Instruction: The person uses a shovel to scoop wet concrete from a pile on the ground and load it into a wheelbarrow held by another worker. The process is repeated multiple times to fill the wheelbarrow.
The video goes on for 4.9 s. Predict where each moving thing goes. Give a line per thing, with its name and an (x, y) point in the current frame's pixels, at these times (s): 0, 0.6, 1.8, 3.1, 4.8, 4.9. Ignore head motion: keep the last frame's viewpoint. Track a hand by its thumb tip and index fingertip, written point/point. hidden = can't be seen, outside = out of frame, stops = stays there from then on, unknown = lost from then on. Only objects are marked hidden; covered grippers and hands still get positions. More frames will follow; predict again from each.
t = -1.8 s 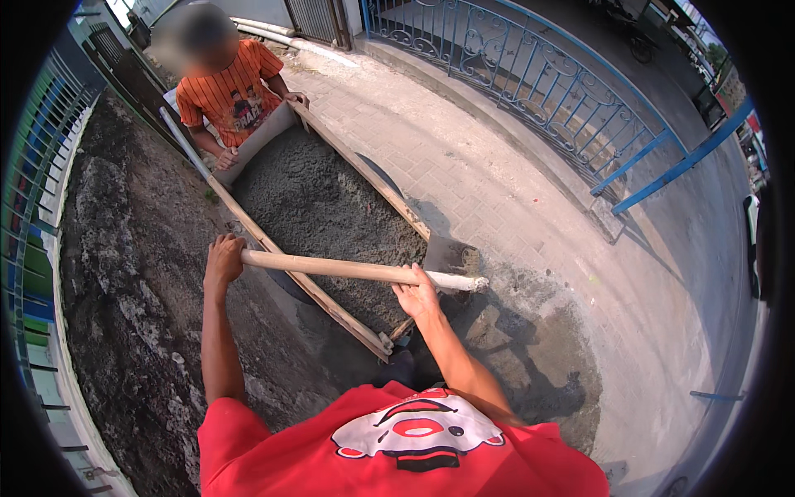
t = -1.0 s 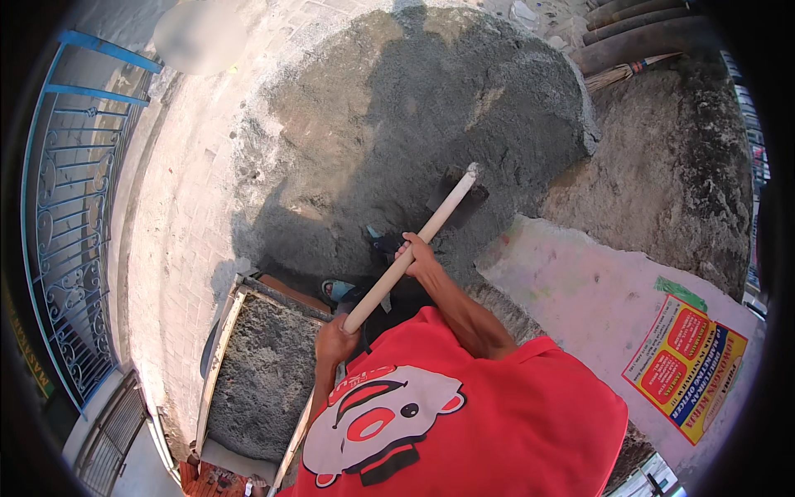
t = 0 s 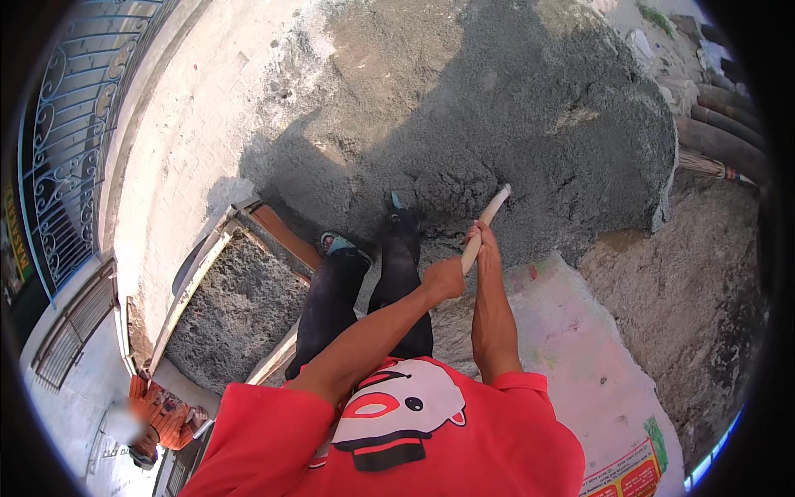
long wooden-handled hoe (shovel) with metal blade: (482, 225) (446, 235) (209, 430) (580, 133) (192, 432) (197, 430)
left hand: (458, 281)/(453, 271) (465, 281)/(465, 266) (242, 493)/(236, 493) (528, 195)/(521, 184) outside (217, 493)/(211, 492)
right hand: (474, 219)/(477, 226) (449, 199)/(453, 206) (194, 390)/(199, 389) (573, 124)/(574, 129) (185, 403)/(189, 401) (188, 398)/(192, 395)

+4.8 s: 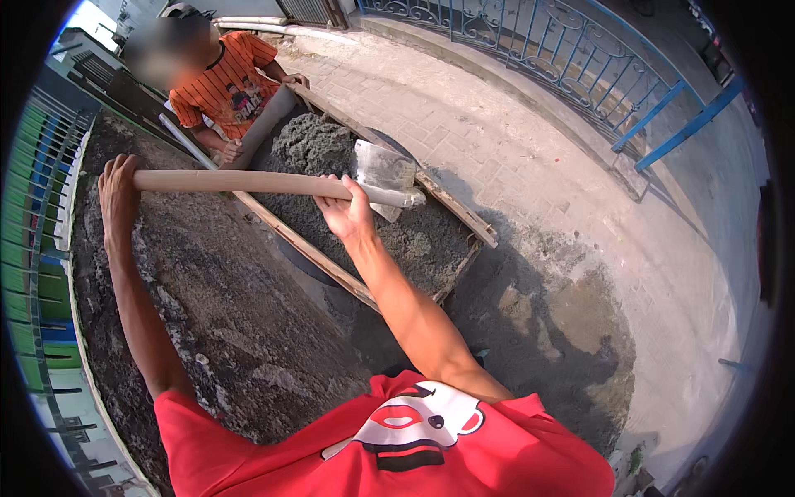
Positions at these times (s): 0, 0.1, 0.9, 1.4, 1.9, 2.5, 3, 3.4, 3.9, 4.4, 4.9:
long wooden-handled hoe (shovel) with metal blade: (298, 184) (299, 193) (522, 426) (541, 425) (507, 412) (516, 415) (497, 379) (306, 237) (393, 280) (515, 370) (555, 379)
left hand: (128, 176)/(132, 162) (144, 189)/(147, 176) (446, 376)/(452, 369) (494, 413)/(496, 408) (488, 409)/(488, 404) (502, 427)/(502, 421) (471, 388)/(473, 376) (175, 283)/(176, 269) (267, 292)/(268, 284) (430, 376)/(432, 367) (517, 399)/(513, 391)
right hand: (339, 179)/(330, 180) (353, 191)/(345, 191) (547, 436)/(545, 437) (552, 425)/(550, 427) (505, 408)/(499, 414) (510, 409)/(506, 411) (525, 370)/(517, 371) (365, 214)/(361, 218) (443, 267)/(441, 269) (539, 363)/(533, 366) (546, 371)/(544, 374)

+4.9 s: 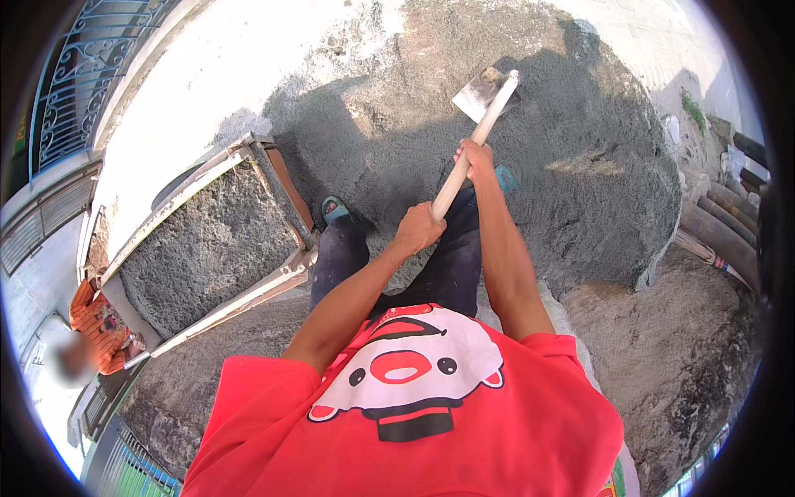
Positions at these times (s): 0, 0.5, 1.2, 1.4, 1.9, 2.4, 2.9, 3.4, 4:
long wooden-handled hoe (shovel) with metal blade: (476, 142) (453, 185) (441, 215) (432, 227) (212, 302) (162, 321) (403, 194) (438, 135) (399, 224)
left hand: (442, 223)/(433, 216) (438, 248)/(430, 241) (441, 269)/(437, 262) (406, 294)/(404, 288) (160, 381)/(150, 367) (158, 392)/(152, 390) (349, 301)/(348, 288) (428, 195)/(419, 187) (397, 296)/(390, 292)
right hand: (463, 139)/(467, 143) (441, 190)/(445, 191) (438, 208)/(439, 211) (445, 200)/(442, 205) (277, 214)/(275, 220) (162, 282)/(169, 277) (431, 139)/(434, 141) (430, 138)/(434, 138) (391, 244)/(401, 242)

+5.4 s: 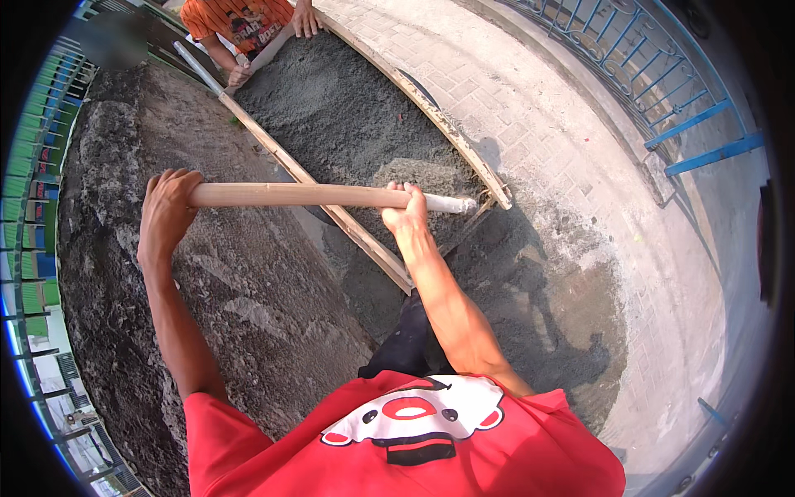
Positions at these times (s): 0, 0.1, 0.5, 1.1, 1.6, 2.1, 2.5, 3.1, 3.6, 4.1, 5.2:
long wooden-handled hoe (shovel) with metal blade: (348, 195) (308, 156) (450, 268) (544, 303) (472, 304) (440, 331) (440, 342) (496, 341) (408, 283) (498, 328) (465, 360)
left hand: (192, 204)/(197, 184) (137, 180)/(137, 165) (323, 295)/(324, 283) (502, 336)/(500, 327) (439, 356)/(430, 354) (407, 386)/(400, 386) (433, 387)/(420, 388) (473, 375)/(460, 366) (281, 310)/(280, 305) (416, 354)/(416, 345) (455, 387)/(452, 380)
right hand: (407, 184)/(405, 187) (361, 143)/(358, 144) (488, 249)/(490, 251) (536, 296)/(537, 299) (460, 306)/(467, 311) (429, 334)/(436, 339) (422, 346)/(424, 350) (510, 324)/(506, 327) (419, 270)/(422, 269) (522, 312)/(521, 312) (455, 358)/(454, 361)

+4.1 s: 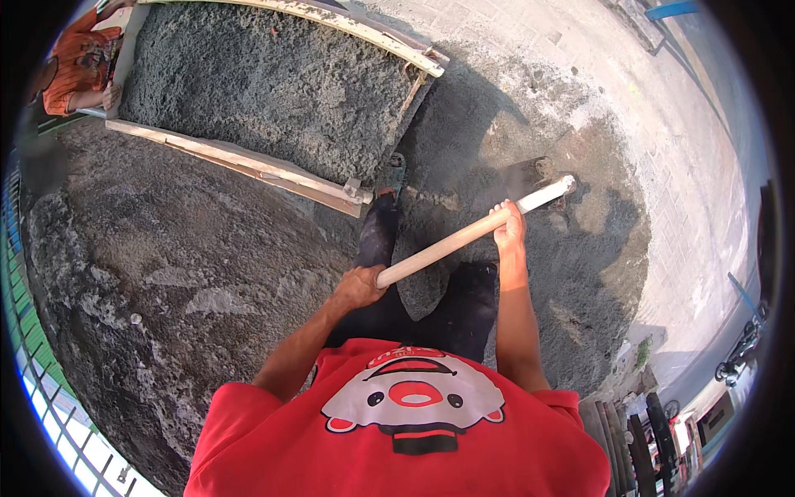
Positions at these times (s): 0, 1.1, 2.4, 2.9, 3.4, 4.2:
long wooden-handled hoe (shovel) with metal blade: (478, 229) (460, 267) (471, 217) (600, 304) (589, 345) (574, 329)
left hand: (385, 286)/(383, 275) (451, 306)/(447, 297) (299, 241)/(304, 218) (535, 289)/(534, 276) (567, 326)/(567, 322) (565, 329)/(566, 322)
right hand: (508, 200)/(507, 200) (451, 264)/(452, 268) (520, 201)/(520, 205) (619, 304)/(616, 305) (593, 346)/(591, 348) (568, 323)/(567, 325)

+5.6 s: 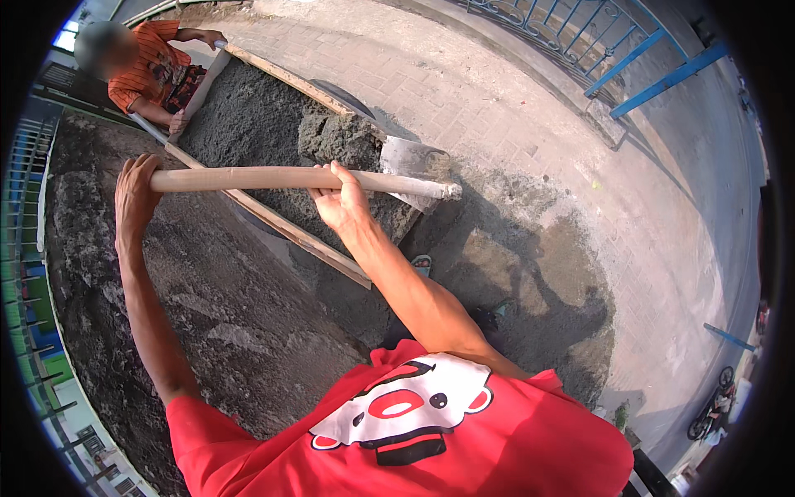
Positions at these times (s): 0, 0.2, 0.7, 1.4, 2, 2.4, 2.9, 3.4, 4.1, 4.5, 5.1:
long wooden-handled hoe (shovel) with metal blade: (317, 178) (406, 235) (577, 376) (553, 383) (564, 382) (511, 341) (328, 263) (534, 352) (516, 391) (530, 393) (512, 351)
left hand: (159, 185)/(157, 167) (276, 242)/(272, 230) (516, 375)/(516, 366) (532, 392)/(532, 386) (557, 397)/(558, 391) (489, 367)/(491, 354) (207, 346)/(207, 335) (471, 357)/(475, 347) (507, 389)/(509, 384) (524, 408)/(527, 400) (496, 374)/(497, 362)
right hand: (336, 163)/(332, 165) (420, 223)/(419, 224) (590, 370)/(588, 372) (547, 379)/(543, 381) (561, 377)/(557, 379) (530, 318)/(522, 323) (331, 248)/(332, 249) (551, 342)/(549, 344) (510, 385)/(507, 386) (521, 389)/(519, 391) (523, 331)/(519, 335)

